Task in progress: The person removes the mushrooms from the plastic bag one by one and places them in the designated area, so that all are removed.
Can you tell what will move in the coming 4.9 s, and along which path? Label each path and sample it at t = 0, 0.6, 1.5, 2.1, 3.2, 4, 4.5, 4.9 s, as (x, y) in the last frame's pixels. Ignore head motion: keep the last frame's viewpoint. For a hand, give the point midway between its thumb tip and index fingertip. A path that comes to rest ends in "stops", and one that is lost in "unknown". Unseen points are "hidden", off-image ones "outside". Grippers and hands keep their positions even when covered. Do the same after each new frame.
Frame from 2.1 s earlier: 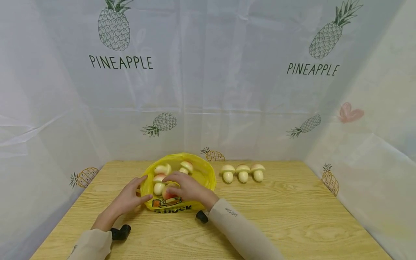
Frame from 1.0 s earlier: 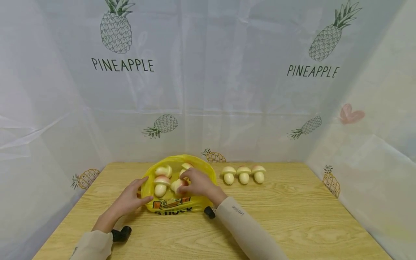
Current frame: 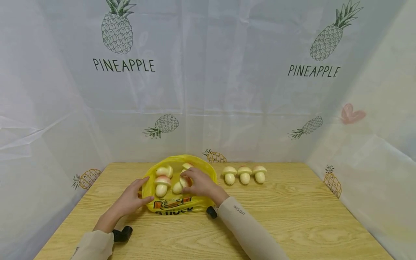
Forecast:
cream toy mushroom with pinkish cap: (180, 186) (185, 185) (185, 186) (185, 186) (193, 179) (229, 177) (253, 172) (264, 169)
right hand: (180, 186) (186, 182) (182, 186) (182, 186) (191, 179) (228, 180) (254, 173) (265, 170)

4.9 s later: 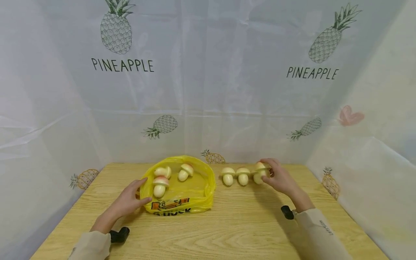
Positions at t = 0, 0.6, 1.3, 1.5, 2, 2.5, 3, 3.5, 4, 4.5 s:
cream toy mushroom with pinkish cap: (262, 170) (275, 170) (273, 174) stops
right hand: (264, 171) (277, 170) (275, 173) (274, 173) (273, 173) (273, 173) (274, 172) (275, 173) (272, 167) (245, 162)

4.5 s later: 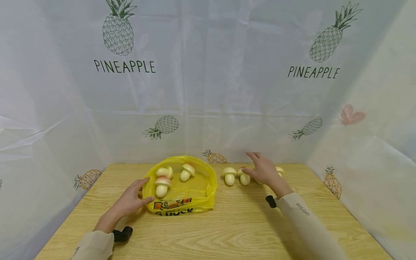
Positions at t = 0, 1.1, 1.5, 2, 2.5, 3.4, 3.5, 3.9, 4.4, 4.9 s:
cream toy mushroom with pinkish cap: (187, 172) (187, 172) (186, 172) (184, 173) (178, 174) (182, 183) stops
right hand: (246, 162) (195, 168) (186, 172) (184, 175) (179, 176) (182, 179) (184, 179) (182, 183) (180, 186) (180, 186)

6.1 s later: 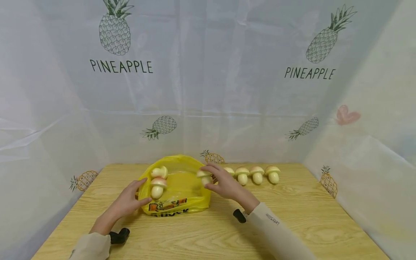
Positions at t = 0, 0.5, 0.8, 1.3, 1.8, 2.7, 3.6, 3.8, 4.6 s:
cream toy mushroom with pinkish cap: (205, 177) (224, 180) (231, 182) (236, 185) (237, 189) stops
right hand: (203, 179) (223, 182) (230, 184) (235, 186) (236, 189) (236, 189) (233, 185) (225, 184) (178, 187)

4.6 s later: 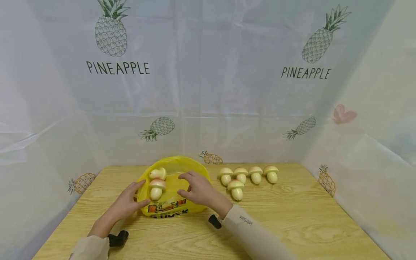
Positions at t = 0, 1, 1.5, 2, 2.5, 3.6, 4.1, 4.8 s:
cream toy mushroom with reddish cap: (157, 189) (156, 189) (156, 190) (156, 190) (157, 189) (160, 187) (170, 183) (194, 179)
right hand: (177, 188) (154, 190) (151, 189) (150, 190) (153, 190) (155, 189) (164, 185) (190, 182)

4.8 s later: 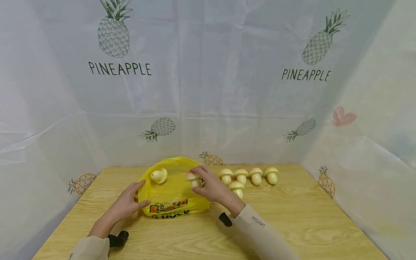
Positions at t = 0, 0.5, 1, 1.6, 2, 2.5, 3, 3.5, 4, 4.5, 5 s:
cream toy mushroom with reddish cap: (194, 180) (217, 178) (243, 176) (252, 180) (253, 185) (254, 187) (253, 187) (253, 188) (254, 188) (254, 188) hidden
right hand: (190, 182) (215, 179) (242, 178) (252, 181) (253, 186) (254, 188) (253, 188) (255, 188) (258, 185) (252, 183) (232, 183)

